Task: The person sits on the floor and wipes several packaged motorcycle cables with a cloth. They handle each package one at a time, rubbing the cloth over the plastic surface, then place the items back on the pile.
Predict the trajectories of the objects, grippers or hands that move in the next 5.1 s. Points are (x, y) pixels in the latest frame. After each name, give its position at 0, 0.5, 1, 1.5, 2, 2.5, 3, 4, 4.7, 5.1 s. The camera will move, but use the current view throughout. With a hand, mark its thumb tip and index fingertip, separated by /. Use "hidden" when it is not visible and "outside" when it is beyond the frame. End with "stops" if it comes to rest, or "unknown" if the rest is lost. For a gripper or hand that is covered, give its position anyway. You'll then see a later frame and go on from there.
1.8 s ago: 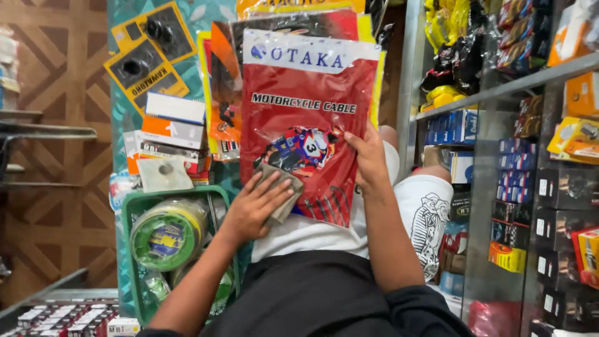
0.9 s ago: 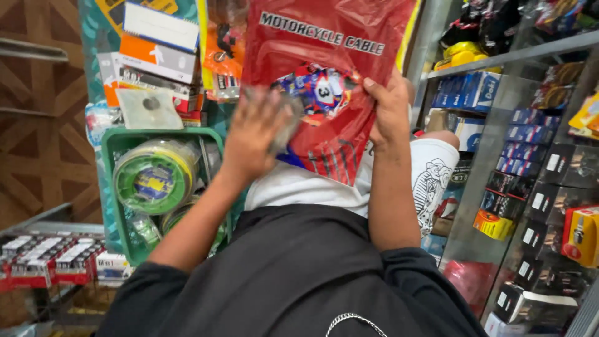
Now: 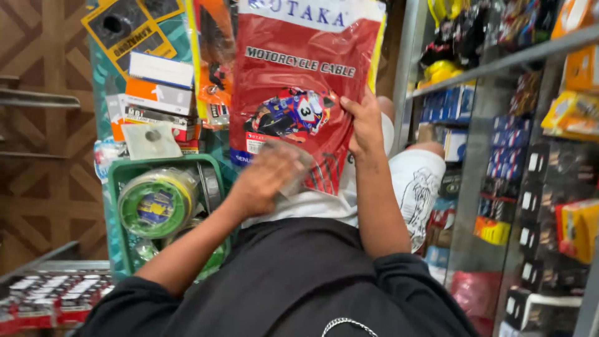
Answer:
grey wiping cloth: (288, 167) (324, 168) (311, 136) (301, 113) (290, 44) (299, 20) (365, 71) (326, 122) (265, 19) (311, 134)
left hand: (281, 184)/(302, 161) (317, 189)/(339, 170) (304, 152)/(323, 125) (298, 138)/(309, 99) (292, 63)/(294, 23) (310, 45)/outside (357, 96)/(381, 77) (333, 150)/(345, 112) (289, 39)/(279, 0) (321, 165)/(328, 125)
right hand: (340, 101)/(350, 76) (341, 99)/(350, 75) (341, 96)/(349, 75) (340, 101)/(352, 75) (342, 104)/(348, 74) (342, 107)/(345, 79) (350, 109)/(360, 82) (356, 85)/(371, 61) (351, 96)/(357, 65) (357, 90)/(363, 68)

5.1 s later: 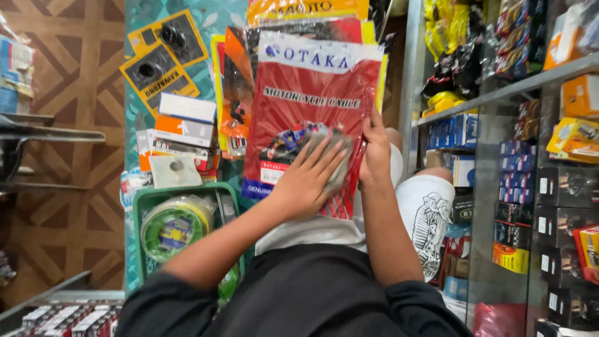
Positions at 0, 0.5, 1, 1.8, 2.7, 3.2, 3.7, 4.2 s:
grey wiping cloth: (329, 159) (319, 89) (313, 181) (218, 143) (279, 62) (394, 97) (391, 134) (355, 181)
red Otaka motorcycle cable package: (313, 122) (312, 121) (309, 123) (312, 139) (325, 126) (321, 127) (308, 123) (316, 118)
left hand: (338, 187)/(345, 151) (331, 113)/(331, 77) (333, 237)/(324, 171) (246, 155)/(220, 150) (290, 79)/(267, 56) (397, 104)/(405, 91) (387, 139)/(407, 138) (343, 197)/(371, 189)
right hand: (370, 120)/(375, 102) (368, 121)/(375, 104) (367, 119)/(373, 101) (391, 148)/(403, 136) (379, 150)/(386, 136) (378, 151)/(387, 140) (421, 138)/(410, 126) (391, 140)/(385, 134)

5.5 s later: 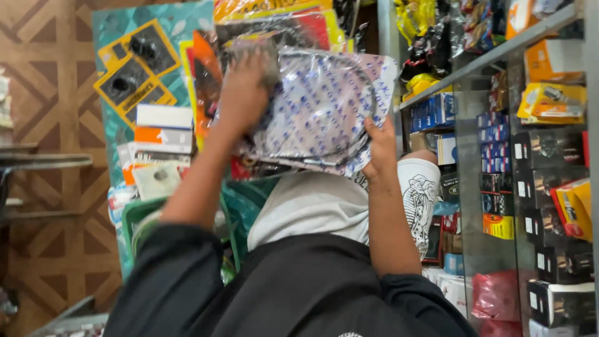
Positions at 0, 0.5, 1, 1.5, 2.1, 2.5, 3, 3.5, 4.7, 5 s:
grey wiping cloth: (258, 62) (280, 57) (337, 95) (350, 125) (331, 151) (296, 93) (329, 111) outside (520, 205) (280, 121)
red Otaka motorcycle cable package: (309, 108) (314, 102) (308, 103) (294, 105) (295, 105) (295, 108) (376, 74) outside hidden hidden
left hand: (260, 86)/(262, 54) (281, 69)/(273, 39) (338, 105)/(353, 77) (346, 156)/(358, 121) (316, 177)/(339, 144) (298, 101)/(293, 76) (291, 85)/(351, 68) outside (519, 204)/(513, 191) (291, 134)/(277, 125)
right hand: (367, 123)/(369, 111) (372, 127)/(378, 110) (370, 129)/(375, 112) (366, 127)/(368, 111) (365, 126)/(366, 111) (361, 131)/(358, 114) (417, 176)/(394, 152) outside outside/(573, 320) (395, 209)/(394, 197)

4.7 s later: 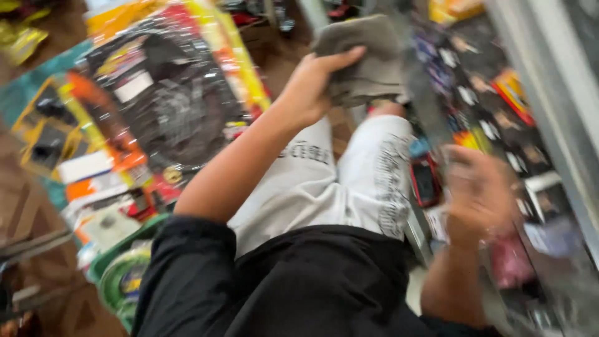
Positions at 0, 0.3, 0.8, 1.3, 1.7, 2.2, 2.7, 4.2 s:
grey wiping cloth: (363, 60) (72, 61) (195, 121) (217, 91) (186, 53) (187, 46) (222, 57) (168, 44)
black GRS motorcycle cable package: (168, 98) (168, 98) (174, 97) (188, 112) (188, 111) (181, 111) (179, 112) (199, 105)
left hand: (354, 57)/(358, 49) (92, 71)/(75, 67) (198, 148)/(186, 101) (223, 97)/(205, 59) (194, 55)/(183, 29) (196, 46)/(186, 26) (224, 68)/(230, 41) (196, 59)/(167, 26)
right hand: (467, 177)/(462, 156) (253, 113)/(252, 102) (224, 102)/(240, 80) (239, 114)/(234, 75) (238, 120)/(230, 76) (232, 123)/(227, 75) (231, 122)/(229, 74) (238, 111)/(243, 73)

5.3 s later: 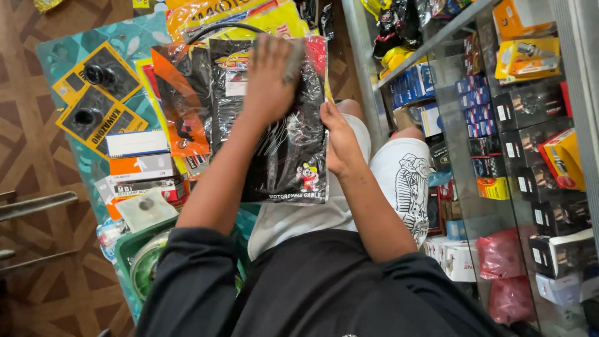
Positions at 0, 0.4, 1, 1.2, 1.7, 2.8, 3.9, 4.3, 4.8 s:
grey wiping cloth: (285, 62) (309, 179) (320, 64) (292, 45) (287, 183) (255, 130) (189, 168) (241, 110) (317, 102)
black GRS motorcycle cable package: (270, 120) (270, 122) (270, 119) (265, 120) (266, 115) (258, 125) (271, 130) (279, 155) (276, 154)
left hand: (296, 70)/(290, 39) (318, 204)/(321, 165) (325, 80)/(327, 50) (307, 62)/(301, 32) (291, 197)/(296, 161) (278, 150)/(253, 111) (224, 182)/(195, 151) (261, 120)/(236, 88) (331, 111)/(323, 81)
right hand: (324, 108)/(317, 103) (324, 109)/(320, 101) (328, 105)/(322, 90) (324, 112)/(314, 94) (320, 114)/(321, 95) (309, 128)/(315, 94) (323, 127)/(330, 95) (312, 137)/(312, 112) (313, 138)/(313, 109)

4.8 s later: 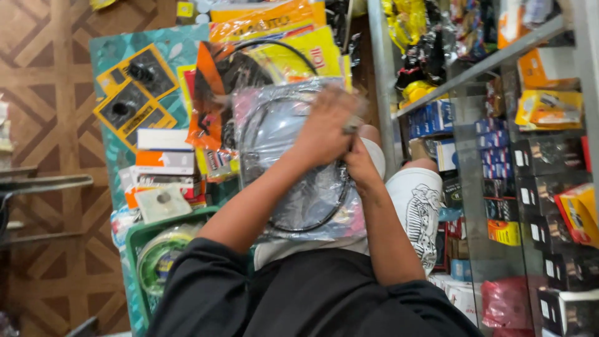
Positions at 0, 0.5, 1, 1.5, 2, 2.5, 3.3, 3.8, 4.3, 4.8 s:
grey wiping cloth: (346, 117) (252, 121) (271, 184) (271, 139) (266, 145) (330, 104) (342, 168) (269, 160) (296, 152) (285, 113)
left hand: (359, 127)/(354, 99) (271, 132)/(255, 98) (283, 196)/(277, 161) (282, 157)/(279, 118) (279, 159)/(271, 126) (343, 118)/(341, 85) (339, 190)/(354, 158) (274, 172)/(279, 141) (306, 166)/(308, 130) (299, 135)/(292, 102)
right hand: (337, 151)/(340, 124) (329, 146)/(340, 122) (331, 148)/(337, 127) (332, 144)/(339, 128) (329, 145)/(346, 114) (347, 134)/(344, 124) (365, 130)/(355, 126) (346, 137)/(347, 125) stops

